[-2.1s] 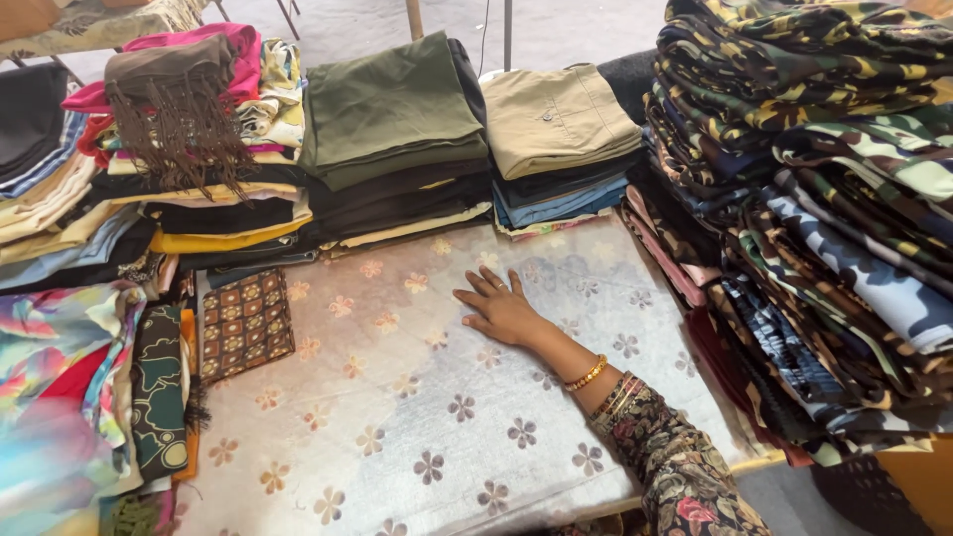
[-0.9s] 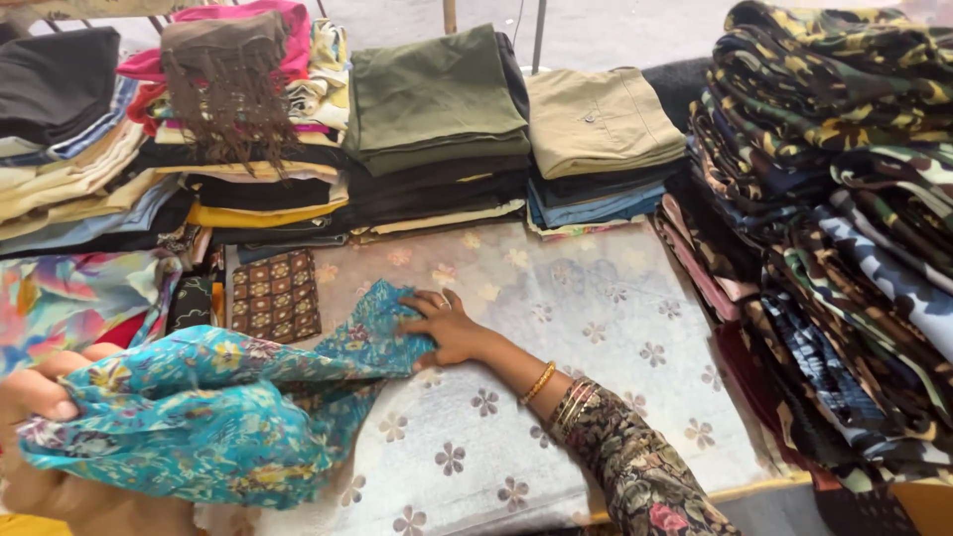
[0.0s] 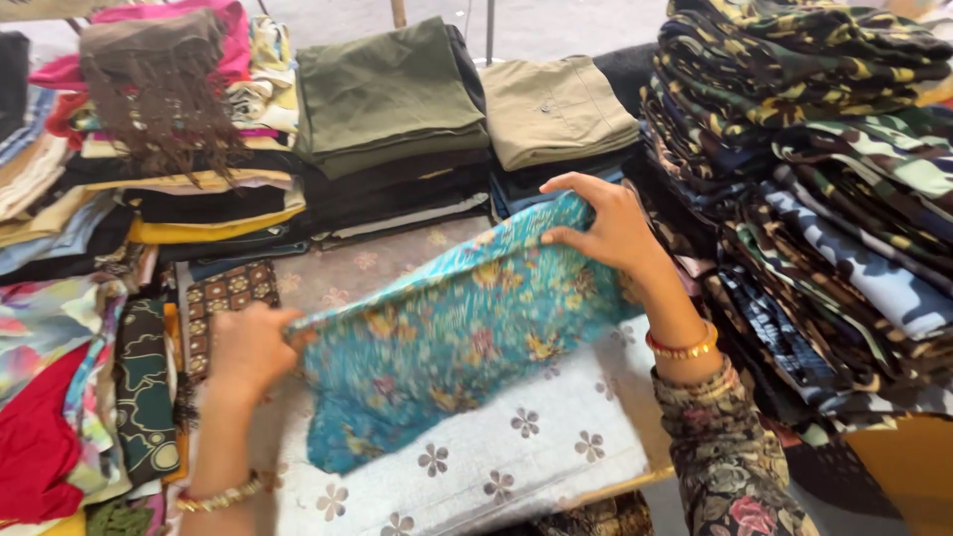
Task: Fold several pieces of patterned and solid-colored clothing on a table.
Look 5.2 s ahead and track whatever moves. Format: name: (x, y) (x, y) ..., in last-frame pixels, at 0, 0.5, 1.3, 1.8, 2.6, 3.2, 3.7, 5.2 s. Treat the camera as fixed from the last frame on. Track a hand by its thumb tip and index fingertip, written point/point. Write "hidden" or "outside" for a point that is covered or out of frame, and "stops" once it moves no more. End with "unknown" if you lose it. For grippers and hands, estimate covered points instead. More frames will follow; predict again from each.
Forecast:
teal floral scarf: (454, 328) (449, 270) (463, 346) stops
left hand: (318, 337)/(306, 324) (283, 340)/(295, 321) (432, 415)/(429, 385) (408, 355)/(395, 322) (413, 310)/(403, 288) (464, 331)/(461, 300) (453, 330)/(447, 292) (432, 318)/(422, 287)
right hand: (551, 219)/(554, 184) (627, 253)/(601, 240) (585, 385)/(566, 337) (529, 340)/(524, 298) (548, 289)/(539, 264) (491, 335)/(483, 301) (486, 329)/(482, 292) (509, 299)/(512, 265)

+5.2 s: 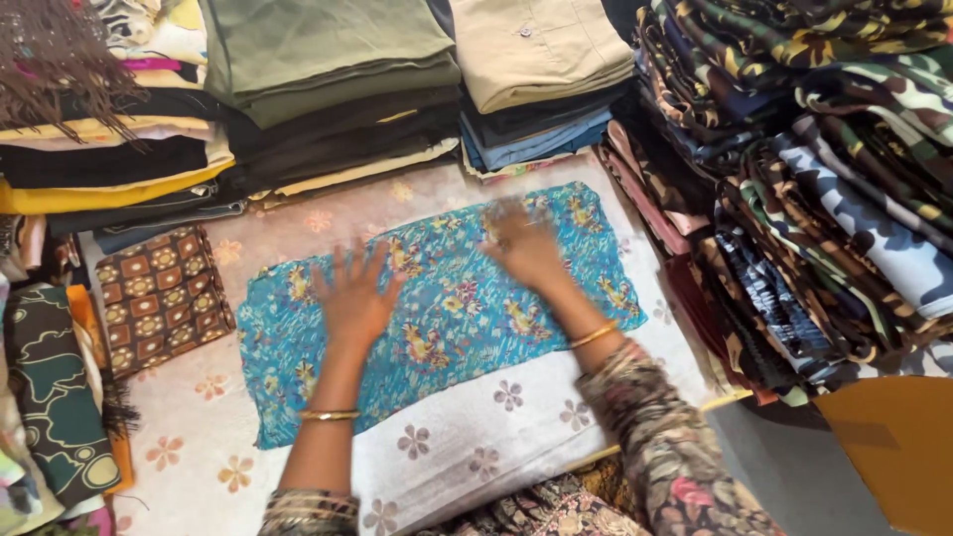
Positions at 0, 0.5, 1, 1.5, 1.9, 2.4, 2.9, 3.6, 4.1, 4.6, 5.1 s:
teal floral scarf: (436, 305) (436, 305) (436, 305) (436, 305) (436, 305) (428, 307) (436, 310) (419, 277) stops
left hand: (393, 279)/(380, 243) (424, 302)/(411, 251) (353, 311)/(333, 274) (354, 284)/(327, 248) (336, 404)/(353, 360) (323, 438)/(327, 399) (274, 426)/(274, 413) (293, 286)/(286, 275) (366, 291)/(348, 254) (347, 279)/(320, 245) (339, 302)/(311, 266)
right hand: (481, 254)/(484, 214) (454, 302)/(446, 255) (514, 269)/(517, 226) (539, 221)/(550, 187) (600, 329)/(578, 282) (619, 306)/(612, 298) (636, 295)/(625, 288) (564, 220)/(565, 191) (534, 231)/(538, 196) (534, 231)/(546, 189) (539, 235)/(541, 200)

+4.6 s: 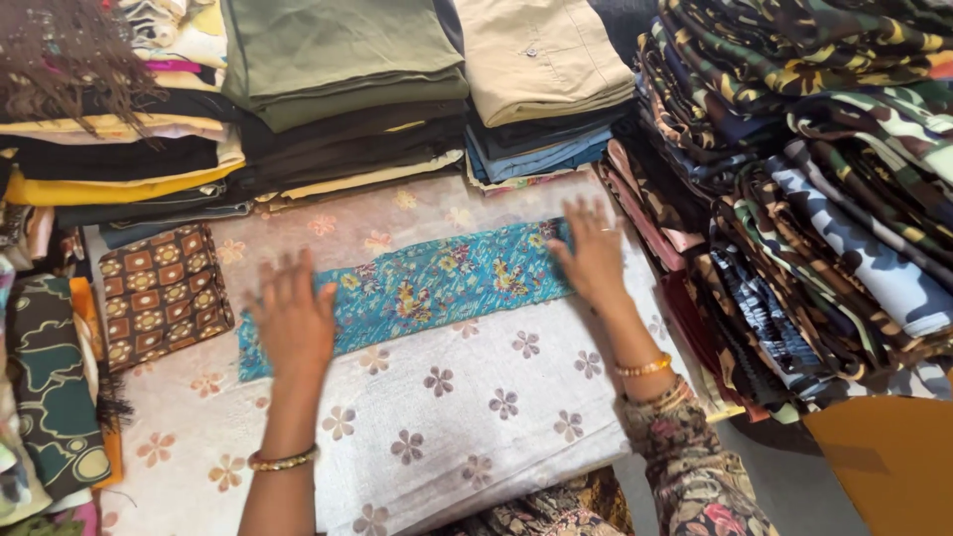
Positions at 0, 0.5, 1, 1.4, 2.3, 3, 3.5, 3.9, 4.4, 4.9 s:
teal floral scarf: (424, 287) (424, 287) (424, 287) (450, 275) (498, 267) (461, 273) (438, 285) stops
left hand: (352, 287)/(327, 253) (343, 310)/(317, 272) (303, 318)/(243, 313) (325, 309)/(309, 303) (489, 301)/(490, 265) (478, 294)/(478, 263) (410, 279)/(376, 227) (448, 285)/(454, 254) (437, 291)/(420, 253) (430, 290)/(419, 253)
right hand: (538, 247)/(552, 207) (543, 252)/(546, 218) (495, 282)/(491, 238) (419, 360)/(397, 324) (539, 246)/(550, 212) (509, 264)/(499, 210) (452, 281)/(449, 250) (432, 311)/(423, 270) (460, 293)/(455, 253) (455, 306)/(447, 263)

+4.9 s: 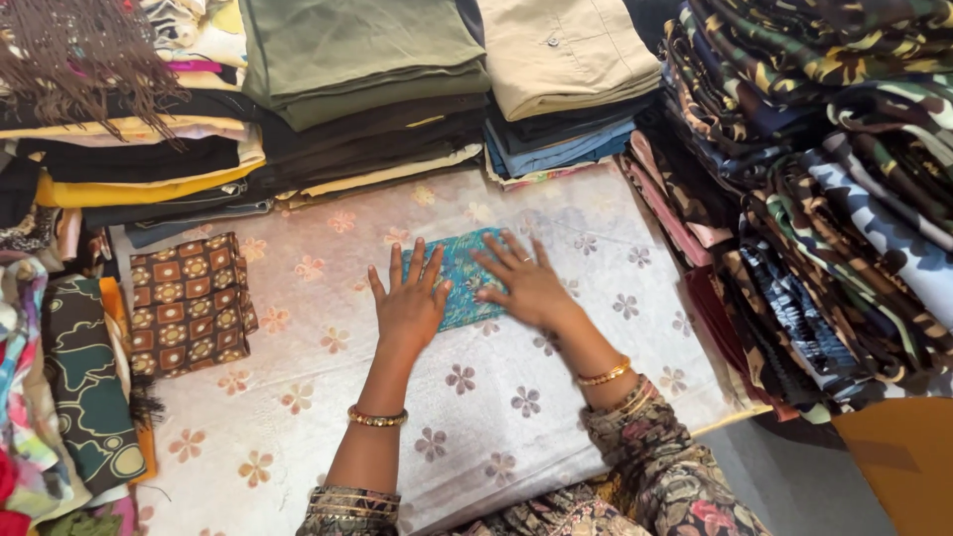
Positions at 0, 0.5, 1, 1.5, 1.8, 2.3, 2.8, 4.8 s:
teal floral scarf: (462, 280) (465, 277) (466, 277) (454, 298) (435, 287) (195, 292) (193, 291) (176, 297)
left hand: (449, 287)/(438, 250) (433, 293)/(452, 286) (440, 322)/(440, 284) (423, 310)/(416, 305) (401, 297)/(381, 279) (164, 338)/(143, 300) (246, 295)/(213, 263) unknown
right hand: (475, 303)/(467, 260) (532, 279)/(492, 265) (495, 240)/(489, 235) (479, 270)/(481, 214) (468, 282)/(469, 206) (246, 262)/(215, 214) (284, 293)/(253, 250) (449, 281)/(439, 250)

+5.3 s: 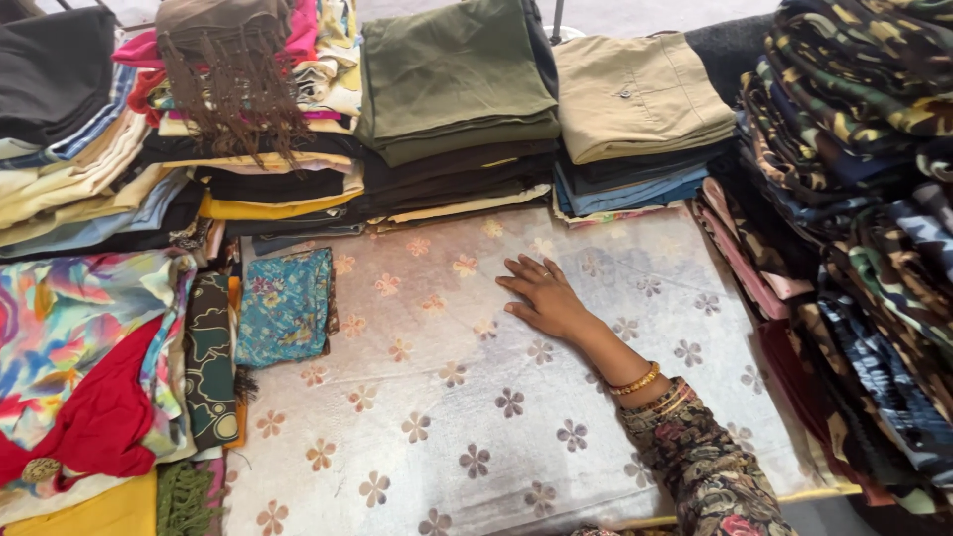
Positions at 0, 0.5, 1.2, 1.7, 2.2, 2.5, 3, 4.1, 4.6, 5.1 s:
black fringed scarf: hidden (483, 322) (543, 320) (546, 322) (537, 337) (540, 318) (534, 322) (566, 205) (605, 254) (477, 344)
left hand: (234, 346)/(247, 332) (616, 331)/(624, 288) (487, 286)/(481, 266) (495, 294)/(489, 285) (509, 306)/(511, 297) (511, 318)/(488, 259) (524, 344)/(510, 271) (456, 133)/(456, 117) (455, 126)/(457, 123) (362, 282)/(371, 268)
right hand: (508, 309)/(499, 280) (596, 311)/(587, 250) (515, 281)/(502, 244) (580, 332)/(575, 296) (546, 333)/(546, 293) (543, 277)/(539, 261) (542, 310)/(522, 294) (778, 166)/(777, 152) (773, 417)/(730, 360) (465, 481)/(443, 442)

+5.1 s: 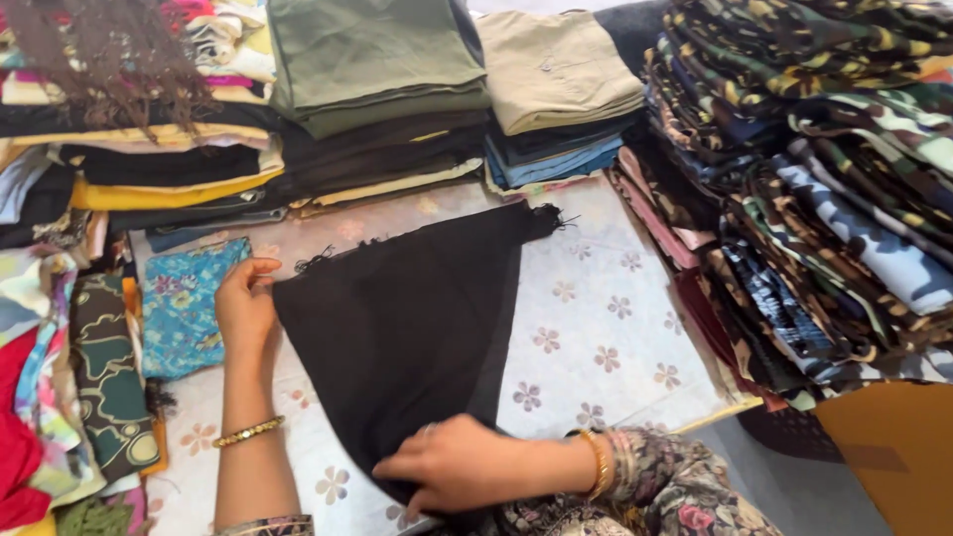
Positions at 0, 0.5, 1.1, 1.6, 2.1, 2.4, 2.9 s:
black fringed scarf: (414, 342) (414, 342) (420, 351) (432, 376) (424, 382) stops
left hand: (277, 286)/(286, 270) (498, 402)/(493, 342) (485, 382)/(484, 372) (395, 315)/(407, 300) (368, 310)/(362, 286) (351, 306)/(338, 281) (325, 349)/(332, 310)
right hand: (415, 489)/(388, 452) (536, 230)/(544, 202) (554, 211)/(546, 198) (495, 229)/(482, 219) (437, 292)/(415, 269) (469, 294)/(454, 272) (493, 323)/(463, 314)

